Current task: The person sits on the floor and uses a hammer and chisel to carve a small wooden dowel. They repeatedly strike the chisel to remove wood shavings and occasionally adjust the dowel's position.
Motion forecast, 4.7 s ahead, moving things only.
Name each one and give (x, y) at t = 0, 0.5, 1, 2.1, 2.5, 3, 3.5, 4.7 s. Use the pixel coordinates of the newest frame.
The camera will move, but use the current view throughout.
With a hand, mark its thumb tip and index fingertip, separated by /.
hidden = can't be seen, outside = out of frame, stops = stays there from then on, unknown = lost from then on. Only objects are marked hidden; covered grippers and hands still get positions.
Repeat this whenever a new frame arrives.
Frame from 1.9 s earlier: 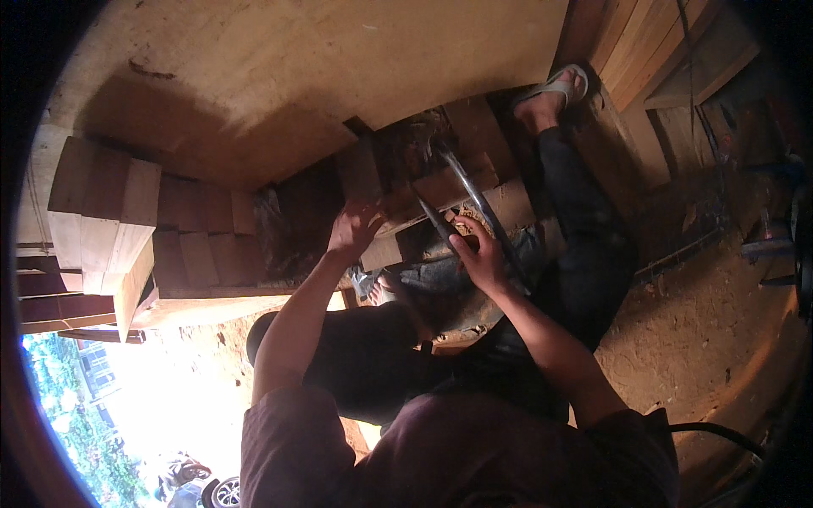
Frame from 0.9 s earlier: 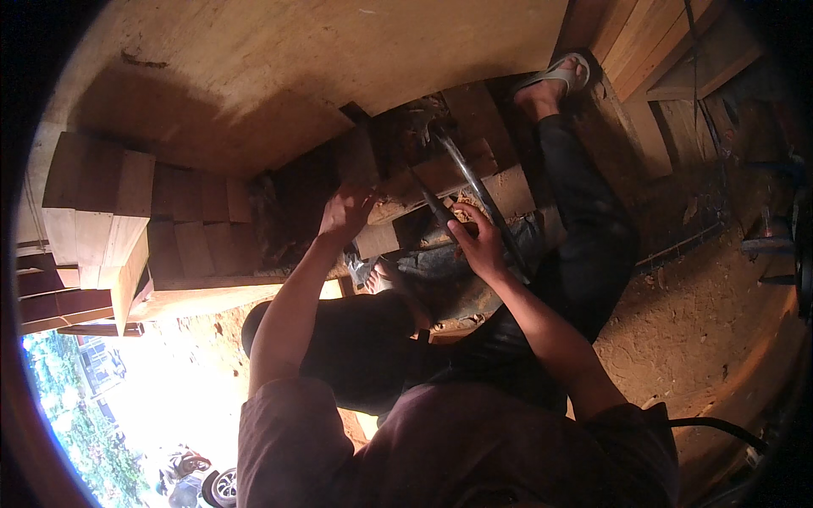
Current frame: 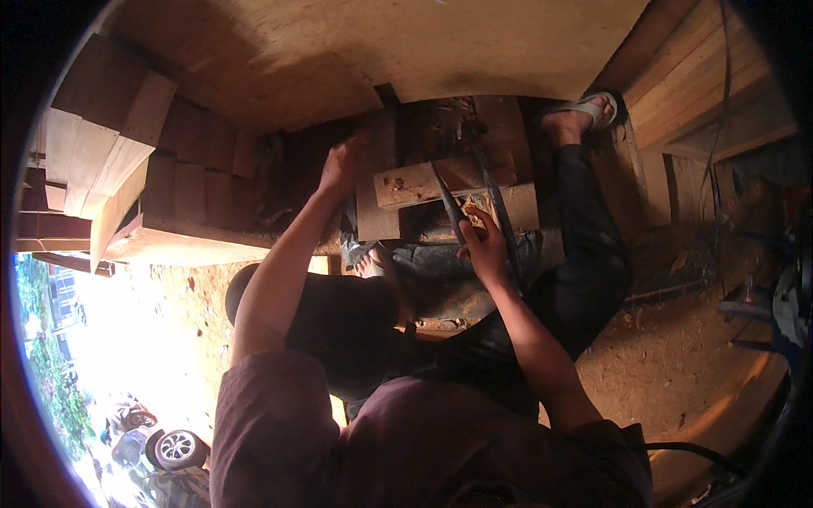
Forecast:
chisel with wooden handle: (452, 208) (452, 208) (452, 209) (460, 210) (451, 216) (448, 227) (488, 206) (387, 146)
left hand: (368, 146)/(366, 142) (394, 189)/(395, 176) (392, 187)/(400, 172) (362, 167)/(362, 162) (354, 142)/(353, 129) (387, 234)/(392, 190) (483, 221)/(482, 197) (415, 138)/(404, 142)
right hand: (462, 223)/(465, 212) (463, 221)/(465, 211) (461, 222)/(462, 212) (456, 239)/(468, 218) (447, 242)/(460, 221) (452, 235)/(454, 236) (545, 219)/(534, 209) (496, 245)/(509, 229)

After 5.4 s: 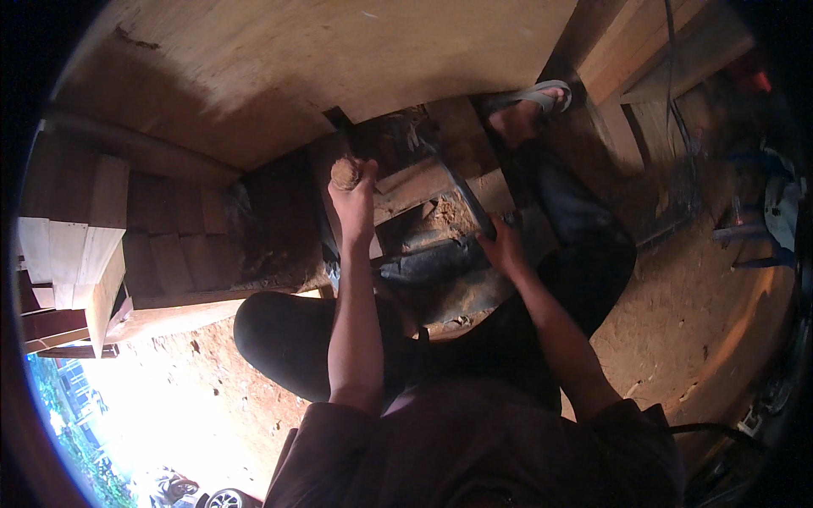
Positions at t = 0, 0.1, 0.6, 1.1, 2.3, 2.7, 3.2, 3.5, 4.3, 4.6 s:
chisel with wooden handle: (348, 177) (348, 175) (353, 178) (352, 177) (351, 189) (346, 186) (352, 183) (360, 176) (382, 160) (353, 186)
claw hammer with blue handle: (462, 188) (463, 191) (462, 189) (459, 186) (462, 190) (461, 183) (458, 180) (459, 183) (465, 180) (483, 179)
left hand: (373, 164)/(363, 167) (374, 164)/(364, 167) (376, 166)/(371, 172) (376, 168)/(369, 171) (377, 176)/(370, 183) (370, 174)/(364, 180) (375, 173)/(369, 179) (380, 167)/(374, 177) (399, 154)/(394, 153) (369, 169)/(366, 185)

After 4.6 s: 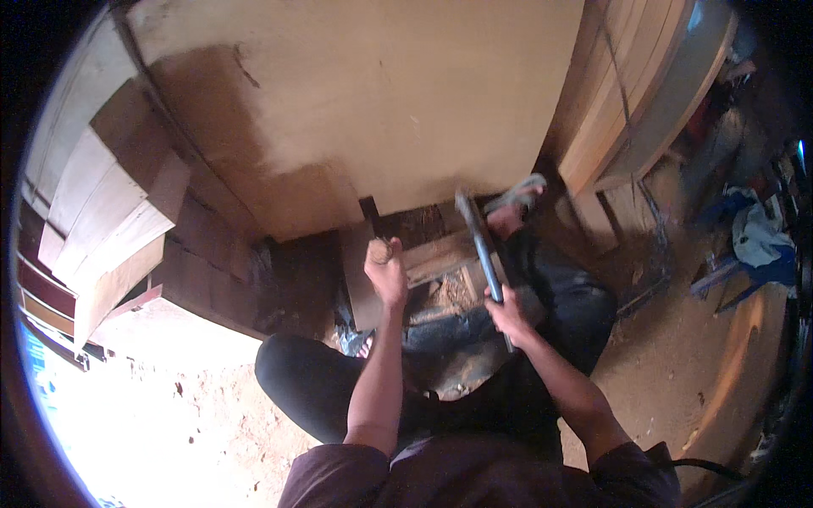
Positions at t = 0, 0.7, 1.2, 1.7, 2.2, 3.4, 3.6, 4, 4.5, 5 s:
chisel with wooden handle: (380, 253) (374, 258) (370, 252) (355, 255) (366, 252) (370, 252) (370, 251) (371, 251) (371, 247) (370, 244)
claw hammer with blue handle: (484, 257) (462, 278) (466, 277) stops
left hand: (395, 240)/(390, 254) (387, 242)/(384, 247) (379, 232)/(377, 246) (363, 235)/(367, 245) (379, 235)/(378, 249) (382, 236)/(383, 249) (383, 236)/(383, 249) (384, 238)/(386, 246) (385, 234)/(385, 244) (386, 231)/(383, 245)
right hand: (487, 301)/(488, 295) (479, 325)/(478, 314) (482, 320)/(486, 305) stops

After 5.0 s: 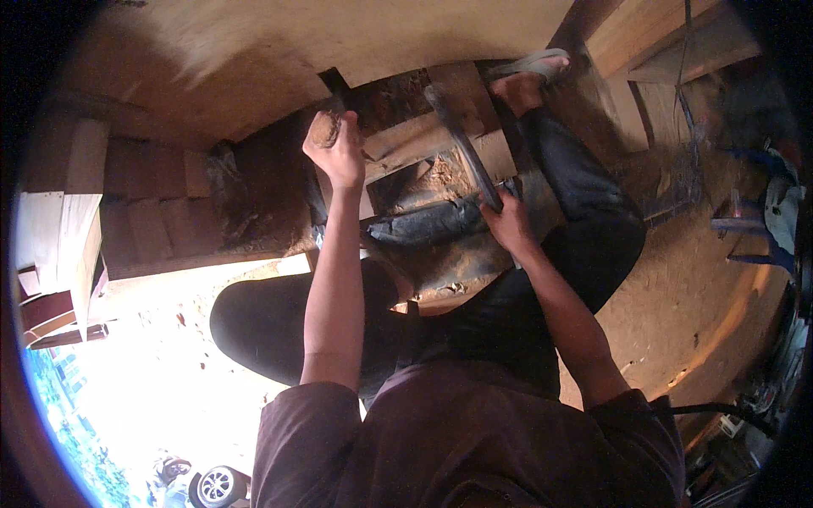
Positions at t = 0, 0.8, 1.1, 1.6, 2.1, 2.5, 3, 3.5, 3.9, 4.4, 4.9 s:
chisel with wooden handle: (328, 132) (364, 122) (364, 126) (368, 128) (367, 129) (364, 129) (361, 129) (367, 126) stops
claw hammer with blue handle: (466, 151) (499, 124) (484, 131) (493, 122) (495, 103) (460, 145) (459, 139) (470, 121) (452, 142) stops
left hand: (348, 112)/(345, 131) (384, 118)/(376, 120) (386, 121)/(376, 122) (388, 124)/(378, 124) (386, 126)/(377, 126) (385, 126)/(377, 126) (382, 129)/(378, 130) (384, 123)/(379, 125) (387, 126)/(381, 123) (386, 124)/(381, 118) (389, 120)/(382, 116)
right hand: (485, 208)/(486, 194) (552, 242)/(533, 218) (551, 232)/(537, 213) (551, 224)/(536, 208) (553, 229)/(536, 205) (529, 227)/(531, 220) (532, 218)/(532, 222) (544, 218)/(553, 218) (527, 220)/(538, 215) (519, 229)/(527, 222) (524, 224)/(534, 219)

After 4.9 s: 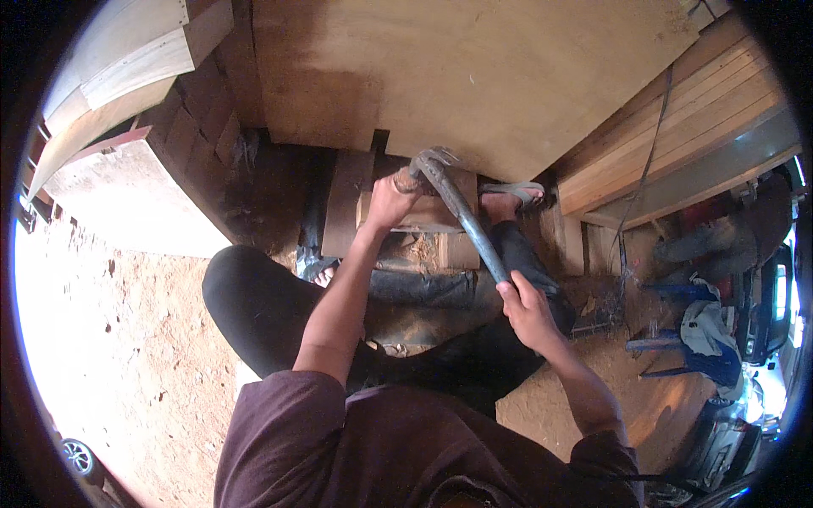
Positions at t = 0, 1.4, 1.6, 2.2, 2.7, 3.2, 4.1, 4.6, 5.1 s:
claw hammer with blue handle: (466, 218) (532, 188) (472, 217) (490, 203) (485, 208) (494, 212) (464, 222) (458, 226) (491, 227)
left hand: (422, 187)/(415, 182) (421, 188)/(413, 184) (423, 187)/(415, 182) (421, 190)/(412, 185) (420, 187)/(414, 183) (421, 190)/(414, 183) (419, 188)/(413, 181) (419, 188)/(412, 184) (336, 67)/(295, 19)
right hand: (502, 283)/(504, 286) (528, 272)/(519, 274) (505, 281)/(508, 280) (515, 283)/(508, 291) (504, 280)/(499, 289) (514, 285)/(511, 294) (493, 284)/(502, 282) (487, 288)/(495, 283) (481, 257)/(483, 268)

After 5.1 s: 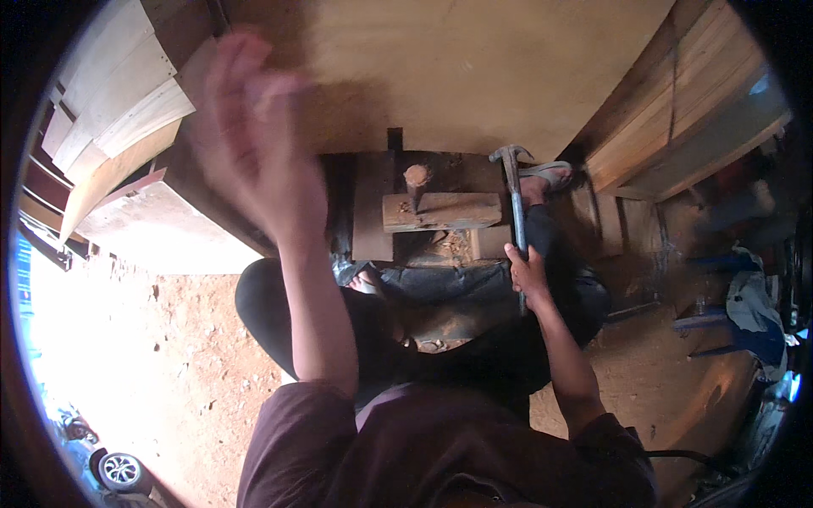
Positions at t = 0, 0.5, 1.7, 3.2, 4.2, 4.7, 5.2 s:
chisel with wooden handle: (415, 185) (415, 185) (415, 185) (418, 178) (416, 181) (425, 195) (435, 213)
claw hammer with blue handle: (517, 213) (496, 236) (492, 246) (514, 216) (456, 235) stops
left hand: (294, 95)/(251, 60) (250, 423)/(54, 293) (364, 164)/(366, 154) (434, 185)/(430, 178) (398, 199)/(392, 201) stops
right hand: (510, 245)/(514, 256) (491, 275)/(496, 273) (488, 271)/(501, 253) (512, 245)/(521, 239) (401, 189)/(411, 183) (427, 193)/(434, 192) (443, 211)/(445, 207)

